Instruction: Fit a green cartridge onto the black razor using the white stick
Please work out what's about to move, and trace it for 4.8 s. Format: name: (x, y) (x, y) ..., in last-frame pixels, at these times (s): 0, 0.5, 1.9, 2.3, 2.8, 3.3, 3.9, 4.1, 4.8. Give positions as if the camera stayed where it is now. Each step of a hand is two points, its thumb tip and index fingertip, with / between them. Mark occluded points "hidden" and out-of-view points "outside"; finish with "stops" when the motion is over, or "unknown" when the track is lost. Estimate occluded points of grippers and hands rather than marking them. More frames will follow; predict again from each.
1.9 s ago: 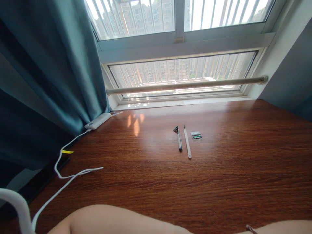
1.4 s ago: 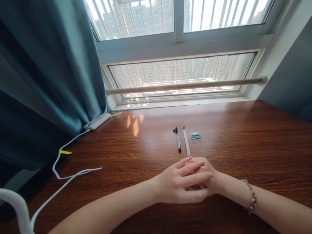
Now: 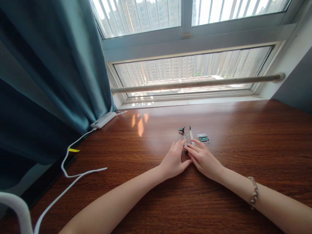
black and silver razor handle: (185, 140) (187, 144) (192, 156) (182, 154) (182, 154) (181, 155) (180, 152) (179, 151) (178, 150)
green razor cartridge: (181, 129) (204, 140) (197, 136) (184, 133) (193, 145) (193, 147) (194, 144) (195, 142) (195, 141)
left hand: (191, 161)/(189, 142) (186, 149)/(185, 144) (188, 154)/(193, 147) (182, 142)/(189, 153) (185, 147)/(184, 159) (186, 148)/(182, 159) (183, 144)/(182, 156) (182, 141)/(185, 149) (182, 140)/(183, 150)
right hand: (191, 155)/(184, 149) (194, 157)/(184, 149) (191, 162)/(185, 161) (189, 162)/(189, 172) (196, 155)/(189, 140) (195, 156)/(190, 142) (196, 152)/(193, 140) (197, 148)/(194, 140) (197, 146)/(194, 139)

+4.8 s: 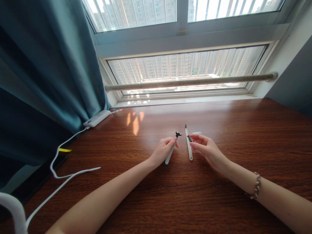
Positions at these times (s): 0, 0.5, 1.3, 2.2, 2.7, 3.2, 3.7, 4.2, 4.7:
green razor cartridge: (190, 139) (187, 142) (186, 145) (187, 144) (185, 148) (186, 146) (184, 143) (168, 131) (172, 134)
white toothbrush: (188, 143) (188, 143) (188, 143) (188, 143) (188, 143) (188, 143) (188, 143) (188, 143) (192, 129)
left hand: (177, 138)/(178, 148) (173, 141)/(168, 148) (170, 139)/(165, 144) (183, 147)/(181, 140) (184, 148)/(188, 143) (188, 154)/(188, 140) (185, 149)/(185, 137) (171, 136)/(167, 129) (173, 140)/(172, 131)
right hand: (191, 144)/(189, 138) (189, 147)/(187, 140) (187, 151)/(185, 142) (187, 151)/(185, 140) (187, 155)/(184, 142) (188, 153)/(187, 139) (187, 153)/(185, 137) (189, 151)/(193, 148) (198, 145)/(201, 148)

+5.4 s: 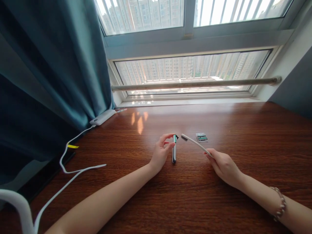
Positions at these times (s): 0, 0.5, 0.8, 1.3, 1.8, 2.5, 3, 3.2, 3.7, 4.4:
green razor cartridge: (175, 139) (176, 141) (177, 142) (177, 141) (178, 142) (178, 142) (178, 142) (178, 142) (178, 142) (179, 146)
white toothbrush: (197, 144) (196, 145) (195, 145) (194, 149) (195, 147) (195, 151) (198, 144) (195, 150) stops
left hand: (175, 143)/(174, 136) (176, 146)/(176, 138) (176, 145)/(177, 139) (175, 145)/(177, 138) (177, 146)/(179, 138) (178, 146)/(179, 138) (178, 147)/(179, 138) (179, 147)/(179, 138) (180, 150)/(178, 138) (181, 153)/(179, 140)
right hand: (209, 158)/(205, 156) (208, 159)/(204, 157) (208, 158)/(204, 157) (208, 159)/(205, 159) (208, 159)/(206, 160) (207, 162)/(205, 163) (209, 158)/(208, 160) stops

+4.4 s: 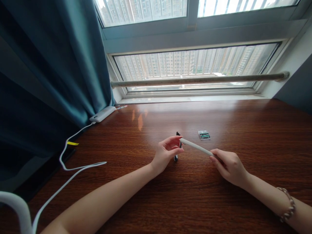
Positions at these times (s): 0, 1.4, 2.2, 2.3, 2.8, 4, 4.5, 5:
left hand: (183, 151)/(181, 138) (182, 150)/(181, 138) (184, 154)/(182, 141) (184, 154)/(182, 140) (185, 155)/(183, 138) (185, 155)/(185, 142) (180, 145)/(184, 142) (183, 148)/(186, 144)

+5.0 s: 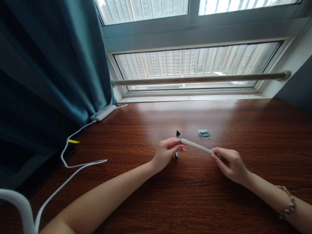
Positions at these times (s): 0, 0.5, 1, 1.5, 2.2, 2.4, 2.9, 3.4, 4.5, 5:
left hand: (183, 146)/(186, 143) (183, 147)/(186, 144) (183, 146)/(185, 139) (185, 150)/(187, 147) (184, 151)/(183, 134) (185, 151)/(184, 136) (186, 153)/(185, 138) (184, 149)/(183, 132) (184, 147)/(186, 141) (181, 145)/(185, 139)

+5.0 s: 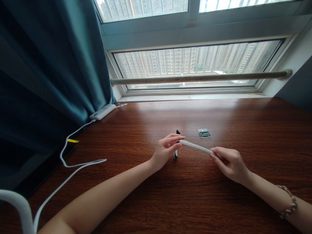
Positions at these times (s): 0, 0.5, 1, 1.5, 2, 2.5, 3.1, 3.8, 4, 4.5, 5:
green razor cartridge: (178, 141) (180, 140) (182, 139) (181, 139) (182, 138) (180, 141) (183, 143) (180, 137) (180, 136) (181, 142) (185, 146)
white toothbrush: (198, 147) (198, 144) (199, 145) (200, 142) (197, 147) (196, 148) (198, 145) (201, 139) (201, 143) (198, 150) (201, 155)
left hand: (180, 145)/(184, 139) (181, 145)/(180, 132) (182, 146)/(180, 132) (182, 146)/(180, 132) (183, 148)/(181, 133) (184, 148)/(188, 138) (184, 147)/(187, 144) (181, 143)/(182, 139) (179, 141)/(182, 137) (181, 142)/(186, 140) (184, 147)/(185, 146)
right hand: (213, 158)/(210, 156) (212, 156)/(210, 155) (212, 156)/(210, 155) (212, 155)/(211, 155) (211, 158)/(209, 158) (211, 159)/(209, 157) (212, 156)/(210, 156) (214, 149)/(211, 151) (213, 150)/(207, 145) (208, 159)/(202, 154) (202, 161)/(196, 152)

